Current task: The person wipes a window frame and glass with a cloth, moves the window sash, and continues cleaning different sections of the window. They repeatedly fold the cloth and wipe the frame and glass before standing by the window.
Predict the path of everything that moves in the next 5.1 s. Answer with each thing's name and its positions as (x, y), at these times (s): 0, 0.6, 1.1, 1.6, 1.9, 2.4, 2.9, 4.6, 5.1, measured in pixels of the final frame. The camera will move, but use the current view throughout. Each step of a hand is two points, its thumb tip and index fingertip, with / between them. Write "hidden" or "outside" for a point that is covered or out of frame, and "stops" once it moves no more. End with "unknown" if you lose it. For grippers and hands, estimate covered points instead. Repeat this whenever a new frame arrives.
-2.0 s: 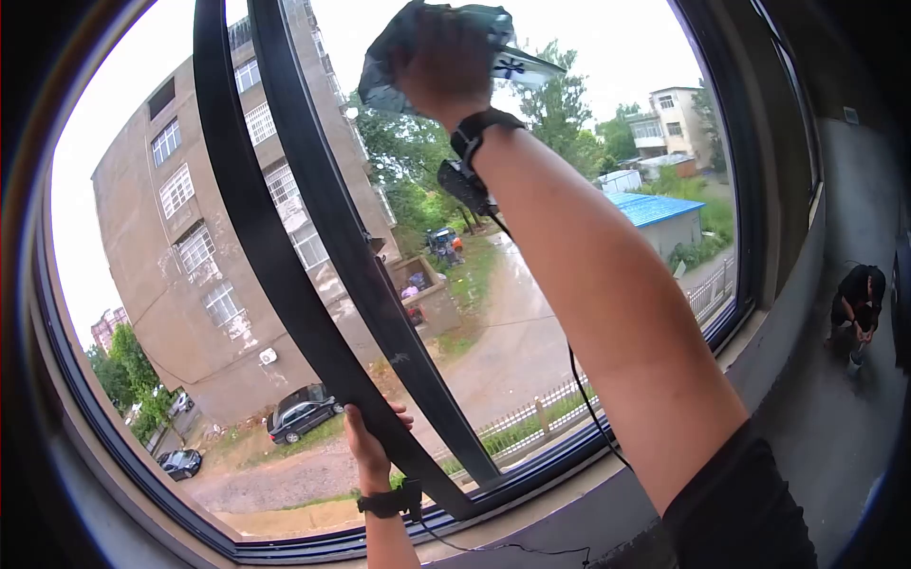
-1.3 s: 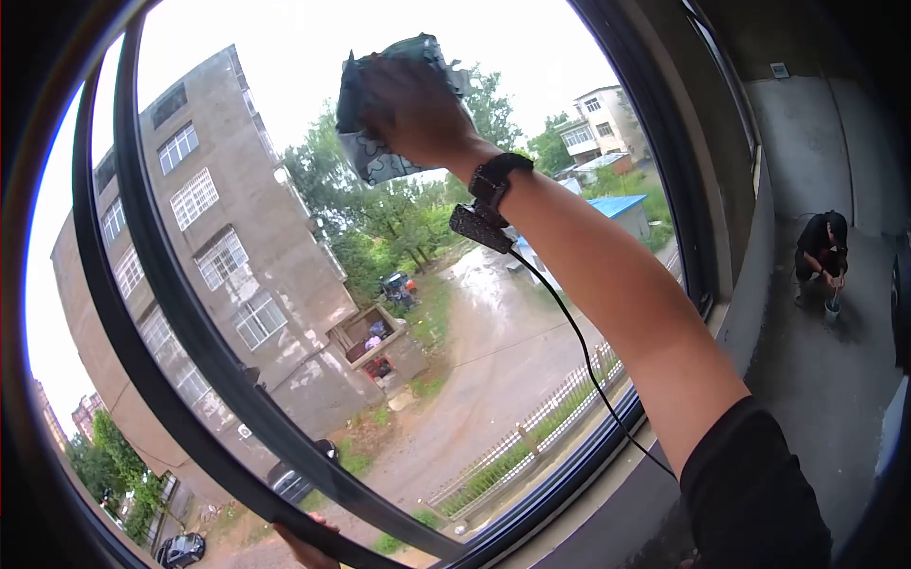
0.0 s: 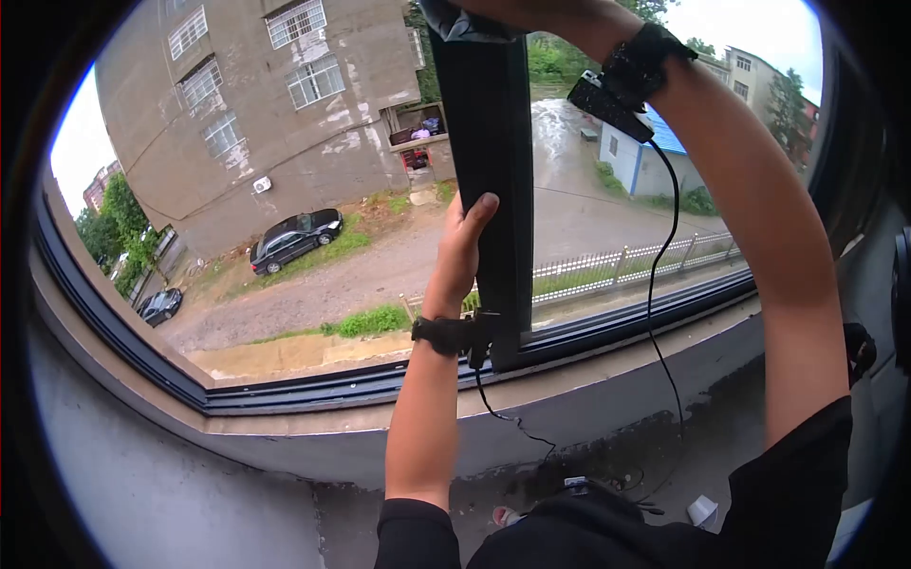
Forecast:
light blue floral cloth: (467, 20) (691, 43) (810, 154) (559, 162) (564, 219) (780, 194) (760, 223) hidden hidden
black-framed sliding window sash: (655, 156) (653, 125) (675, 135) (613, 148) (589, 159) (655, 170) (667, 178) hidden (594, 227)
left hand: (487, 197)/(495, 181) (391, 222)/(399, 208) (388, 221)/(391, 207) (448, 209)/(448, 196) (463, 206)/(450, 199) (365, 231)/(383, 218) (398, 215)/(412, 204) unknown
right hand: outside (654, 77)/(652, 39) (811, 137)/(818, 131) (535, 201)/(523, 150) (542, 246)/(519, 216) (767, 195)/(776, 173) (755, 219)/(769, 205) unknown

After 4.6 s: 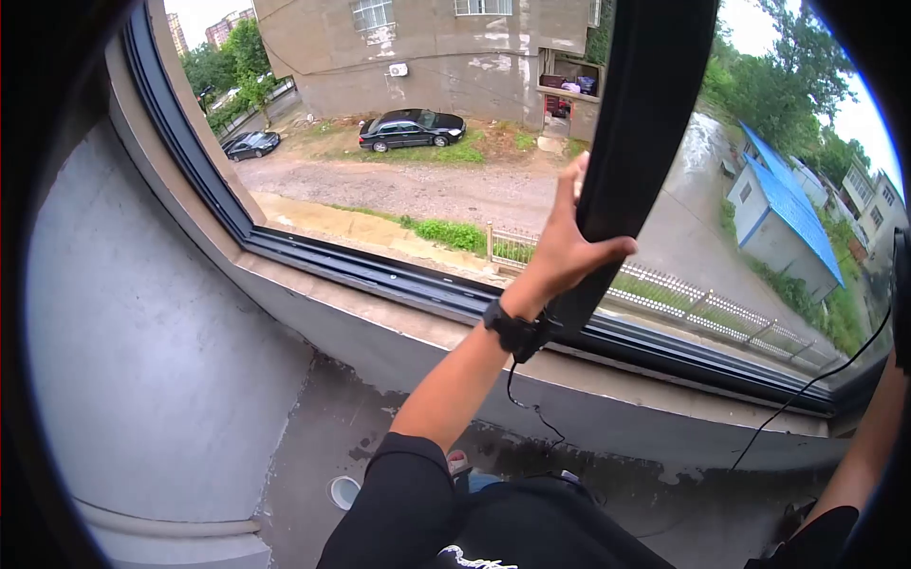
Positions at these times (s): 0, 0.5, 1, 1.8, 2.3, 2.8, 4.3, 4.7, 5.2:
light blue floral cloth: hidden hidden (636, 92) (578, 317) (665, 106) outside (585, 244) outside (547, 93)
black-framed sliding window sash: hidden (703, 240) (749, 257) (772, 210) (776, 258) (764, 185) stops

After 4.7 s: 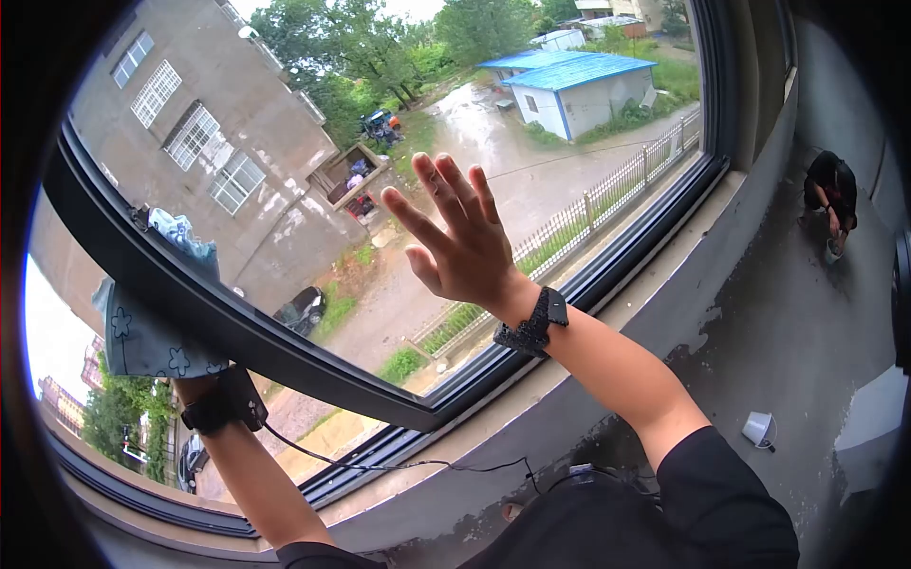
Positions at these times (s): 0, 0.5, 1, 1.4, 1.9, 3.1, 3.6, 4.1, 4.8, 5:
light blue floral cloth: (157, 313) (205, 415) (437, 367) (386, 411) (321, 438) (261, 427) (286, 291) (375, 339) (337, 259) (367, 309)
left hand: (172, 292)/(190, 268) (221, 373)/(206, 357) (424, 375)/(419, 350) (365, 405)/(334, 403) (301, 422)/(288, 403) (251, 424)/(246, 402) (221, 331)/(259, 307) (335, 363)/(351, 348) (306, 297)/(317, 290) (333, 333)/(344, 329)
right hand: (417, 244)/(389, 192) (443, 295)/(411, 276) (499, 384)/(489, 377) (505, 404)/(487, 400) (443, 410)/(432, 380) (426, 479)/(392, 431) (463, 403)/(444, 384) (531, 435)/(520, 420) (502, 444)/(491, 431) (492, 447)/(481, 434)

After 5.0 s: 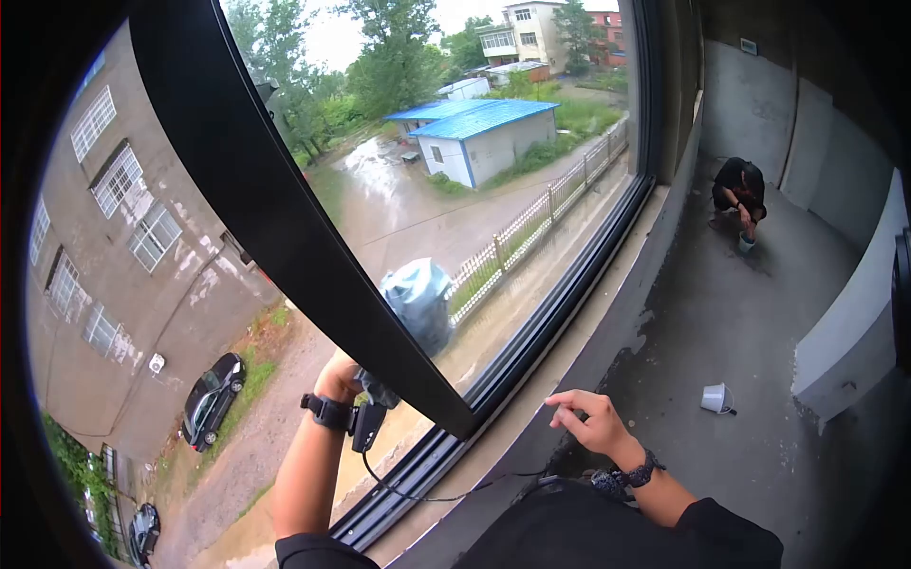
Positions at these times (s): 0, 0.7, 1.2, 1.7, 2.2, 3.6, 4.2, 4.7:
light blue floral cloth: (417, 303) (412, 458) (634, 368) (515, 137) (635, 154) outside outside hidden
black-framed sliding window sash: (448, 178) (448, 178) (448, 178) (457, 153) (461, 129) (412, 48) (420, 83) (439, 60)
left hand: (376, 333)/(387, 328) (450, 503)/(461, 469) (401, 360)/(345, 322) (362, 363)/(352, 336) (311, 415)/(307, 384) (292, 437)/(306, 411) (340, 395)/(335, 379) (366, 377)/(339, 356)
right hand: (565, 409)/(552, 401) (425, 486)/(425, 457) (631, 351)/(632, 309) (467, 210)/(481, 143) (631, 142)/(635, 135) outside outside unknown

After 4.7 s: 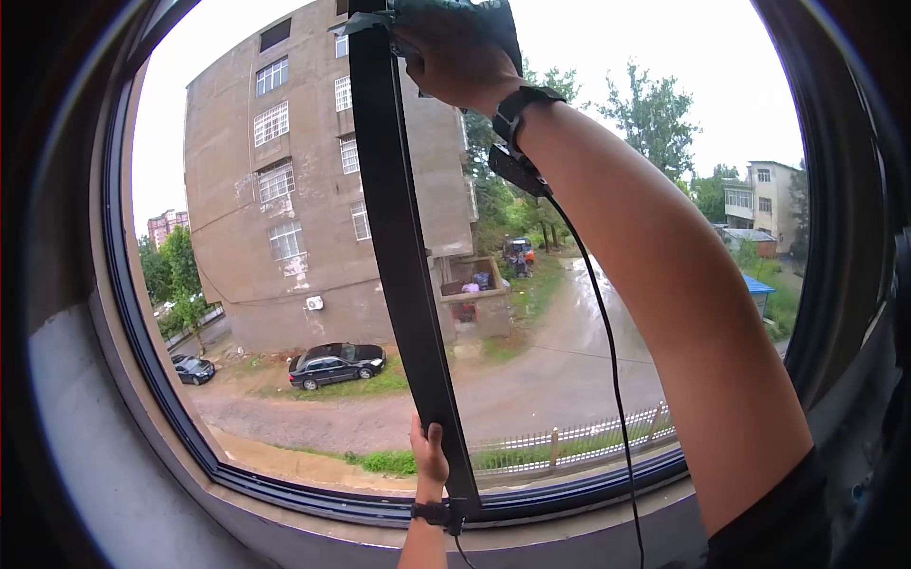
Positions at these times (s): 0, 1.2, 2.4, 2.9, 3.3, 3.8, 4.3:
light blue floral cloth: (455, 26) (768, 317) (781, 361) (609, 282) (710, 238) (802, 306) (583, 288)
black-framed sliding window sash: (598, 249) (622, 336) (632, 305) (611, 306) (626, 310) (640, 299) (624, 327)
left hand: (434, 424)/(434, 405) (400, 416)/(420, 407) (372, 418)/(391, 408) (382, 422)/(401, 409) (381, 419)/(404, 410) (383, 416)/(402, 405) (398, 412)/(416, 405)
right hand: (432, 39)/(436, 35) (747, 312)/(762, 296) (782, 339)/(792, 339) (582, 341)/(589, 300) (701, 279)/(697, 258) (784, 292)/(796, 286) (550, 338)/(548, 309)

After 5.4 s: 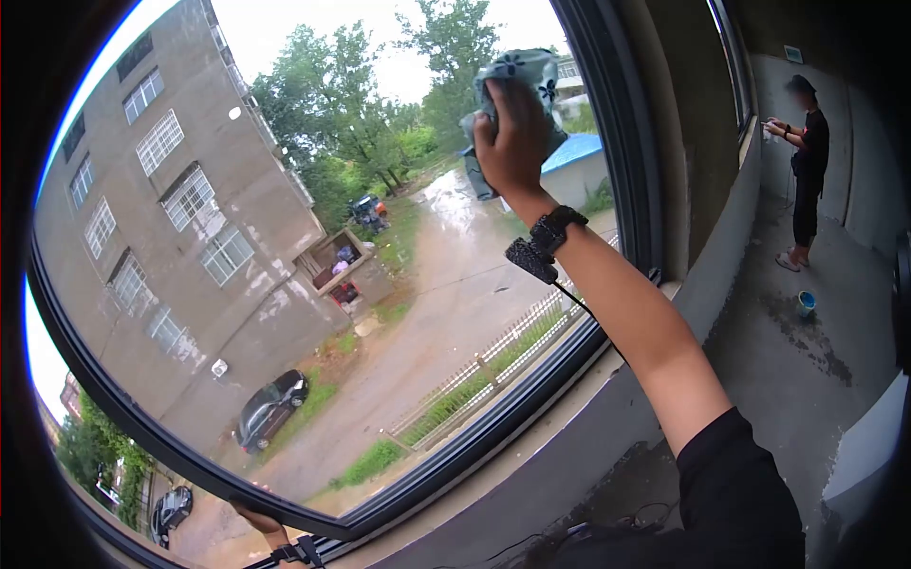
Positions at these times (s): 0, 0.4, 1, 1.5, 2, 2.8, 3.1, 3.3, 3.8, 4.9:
light blue floral cloth: (515, 107) (128, 330) (424, 55) (539, 297) (235, 455) (620, 243) (492, 360) (379, 458) (401, 445) (306, 281)
black-framed sliding window sash: (349, 242) (329, 296) (362, 254) (380, 266) (328, 308) (384, 306) (353, 294) (322, 307) (335, 311) (313, 315)
right hand: (485, 116)/(489, 83) (146, 375)/(119, 352) (424, 5)/outside (508, 314)/(525, 278) (250, 485)/(221, 471) (606, 248)/(618, 231) (471, 386)/(477, 359) (372, 484)/(353, 471) (404, 464)/(383, 455) (292, 317)/(286, 273)

